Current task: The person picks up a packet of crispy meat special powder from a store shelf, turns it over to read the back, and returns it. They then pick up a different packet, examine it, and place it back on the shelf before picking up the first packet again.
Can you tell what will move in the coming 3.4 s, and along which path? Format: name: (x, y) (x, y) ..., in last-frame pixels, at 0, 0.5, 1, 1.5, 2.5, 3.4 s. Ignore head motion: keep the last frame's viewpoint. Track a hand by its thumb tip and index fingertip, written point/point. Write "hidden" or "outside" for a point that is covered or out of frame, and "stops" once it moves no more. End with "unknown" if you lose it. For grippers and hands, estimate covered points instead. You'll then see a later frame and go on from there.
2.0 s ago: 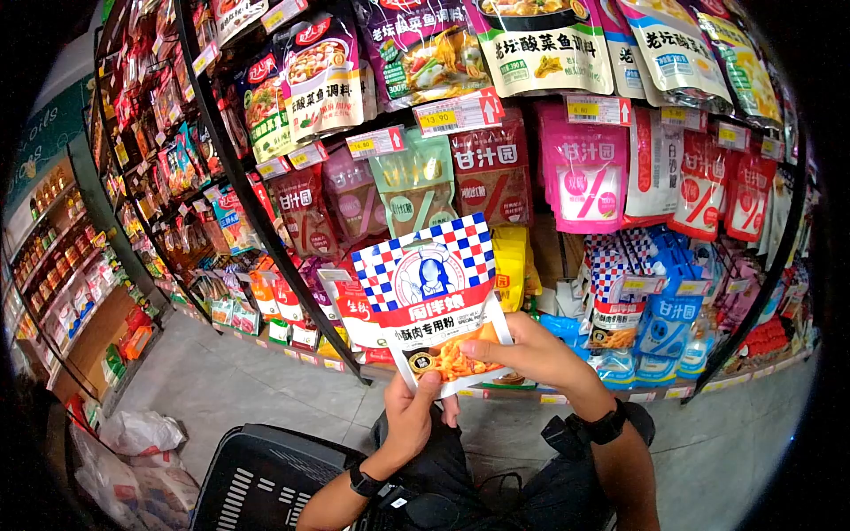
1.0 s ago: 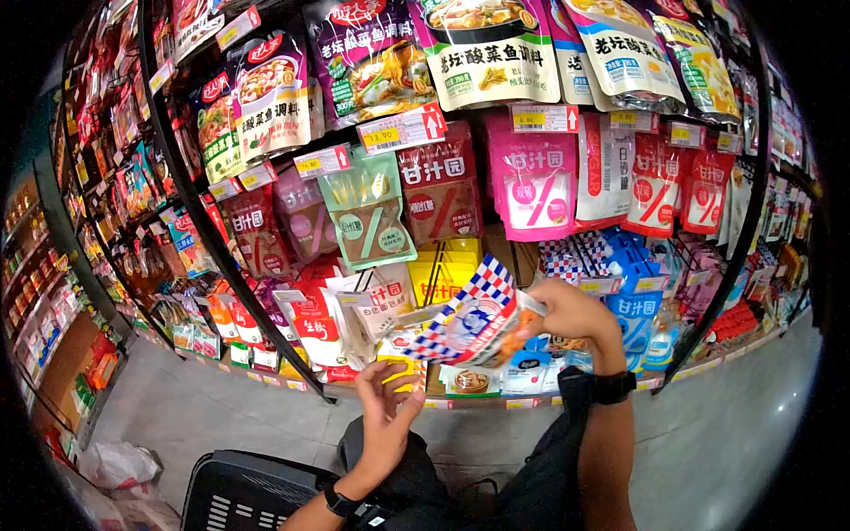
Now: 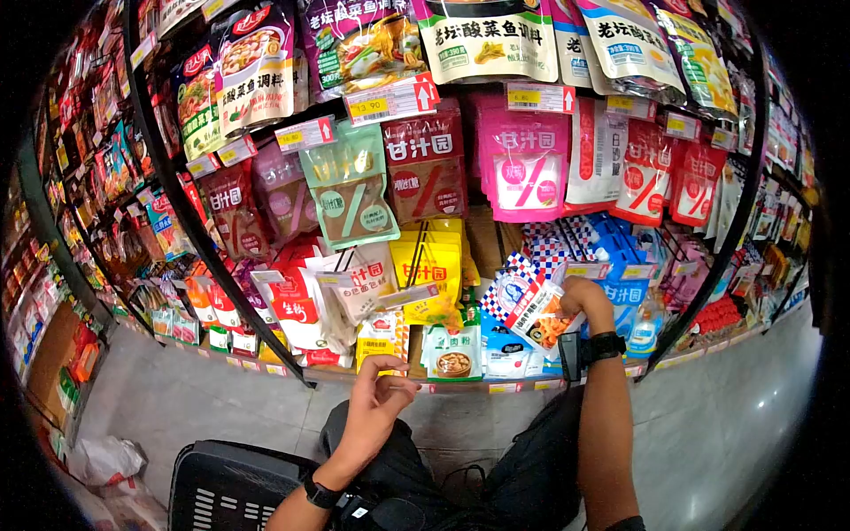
blue-checkered crispy meat powder packet: (530, 308) (530, 298) (513, 283) (502, 264) (490, 244) (490, 241)
left hand: (413, 386)/(401, 362) (410, 387)/(403, 363) (411, 390)/(406, 364) (412, 386)/(411, 373) stops
right hand: (563, 312)/(565, 297) (553, 307)/(561, 293) (525, 288)/(531, 282) (522, 274)/(525, 273) (506, 252)/(502, 248) (521, 248)/(512, 256)

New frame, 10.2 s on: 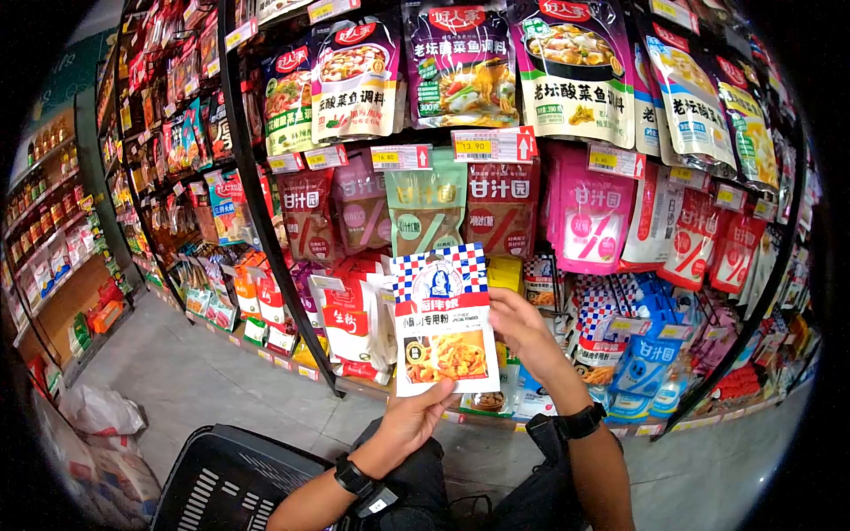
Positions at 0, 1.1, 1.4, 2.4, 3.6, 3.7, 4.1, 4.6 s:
blue-checkered crispy meat powder packet: (444, 321) (416, 313) (431, 310) (457, 299) (428, 318) stops
left hand: (448, 379)/(440, 352) (437, 363)/(432, 339) (441, 392)/(423, 342) (447, 388)/(406, 322) (456, 382)/(459, 372) stops
right hand: (497, 302)/(479, 290) (470, 335)/(471, 310) (449, 364)/(444, 312) (467, 345)/(472, 306) (478, 354)/(472, 322) (478, 354)/(472, 321) (475, 357)/(468, 322) (474, 360)/(465, 322)

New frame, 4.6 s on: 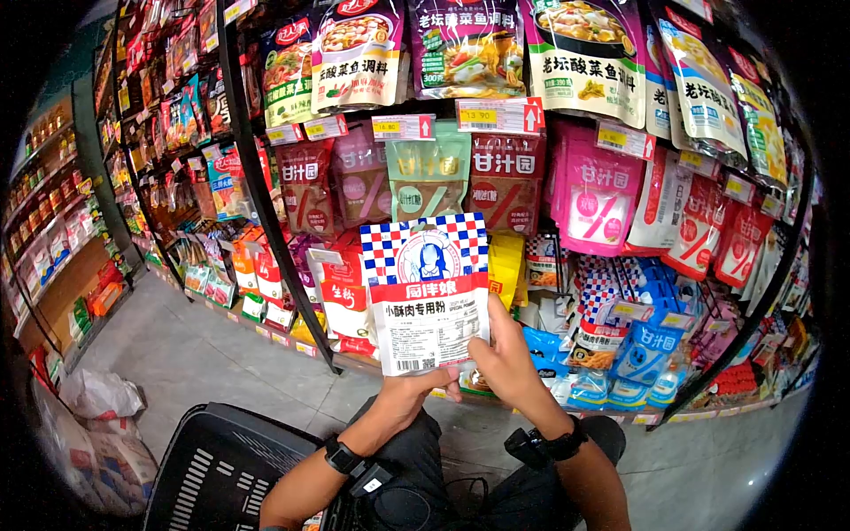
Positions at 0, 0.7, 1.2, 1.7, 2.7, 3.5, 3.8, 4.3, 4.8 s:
blue-checkered crispy meat powder packet: (428, 295) (426, 296) (426, 305) (425, 319) (424, 306) (429, 307) stops
left hand: (454, 367)/(455, 353) (451, 366)/(455, 353) (459, 379)/(459, 364) (469, 389)/(467, 365) (440, 380)/(456, 358) stops
right hand: (475, 338)/(465, 297) (474, 339)/(465, 305) (474, 338)/(461, 301) (477, 337)/(457, 304) (470, 352)/(463, 312) stops

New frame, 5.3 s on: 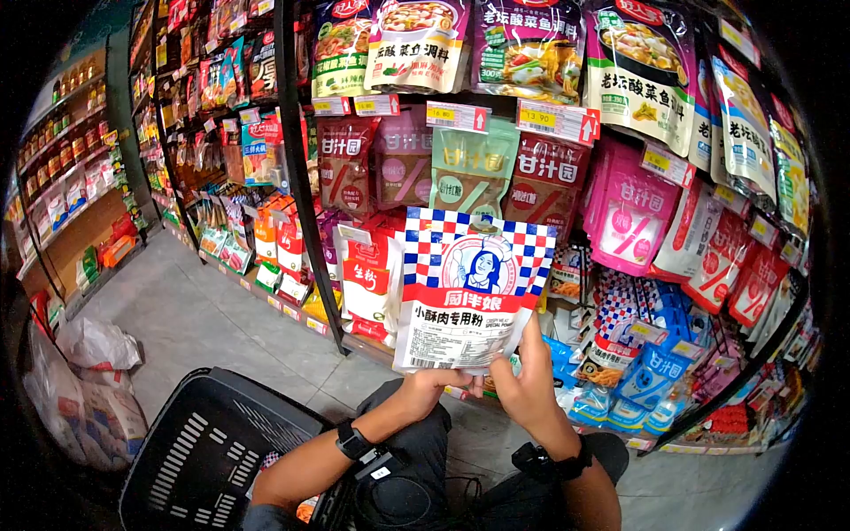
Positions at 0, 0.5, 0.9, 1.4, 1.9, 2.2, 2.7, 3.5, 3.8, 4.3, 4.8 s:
blue-checkered crispy meat powder packet: (470, 292) (455, 282) (479, 321) (481, 303) (504, 287) (531, 373) (571, 362) (579, 340) (587, 341) (584, 326) (584, 312)
left hand: (465, 371)/(482, 363) (466, 348)/(481, 354) (459, 329)/(450, 291) (468, 348)/(446, 300) (480, 377)/(466, 308) (477, 371)/(471, 331) (491, 383)/(497, 359) (494, 406)/(502, 396) (490, 412)/(506, 398) (498, 418)/(506, 405) (499, 421)/(507, 406)
right hand: (501, 350)/(504, 312) (492, 337)/(508, 296) (471, 348)/(500, 293) (447, 368)/(467, 315) (527, 327)/(519, 313) (562, 381)/(557, 373) (599, 374)/(602, 373) (592, 356)/(596, 356) (602, 356)/(608, 356) (598, 341)/(600, 339) (594, 321)/(597, 322)

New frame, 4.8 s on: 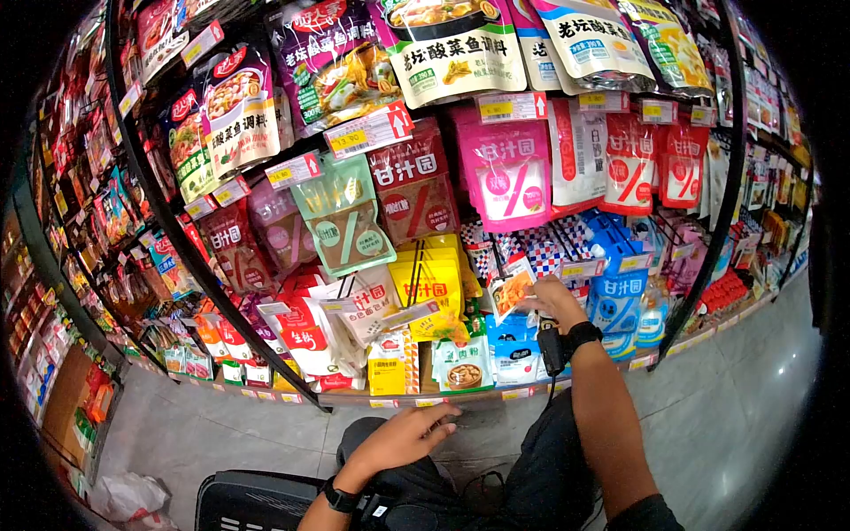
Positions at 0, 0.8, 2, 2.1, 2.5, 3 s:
blue-checkered crispy meat powder packet: (509, 281) (493, 254) (492, 255) (493, 255) (489, 249) (489, 249)
right hand: (523, 284)/(529, 282) (521, 261)/(514, 266) (523, 264)/(511, 265) (521, 264)/(513, 267) (521, 266)/(516, 268) (520, 260)/(516, 261)

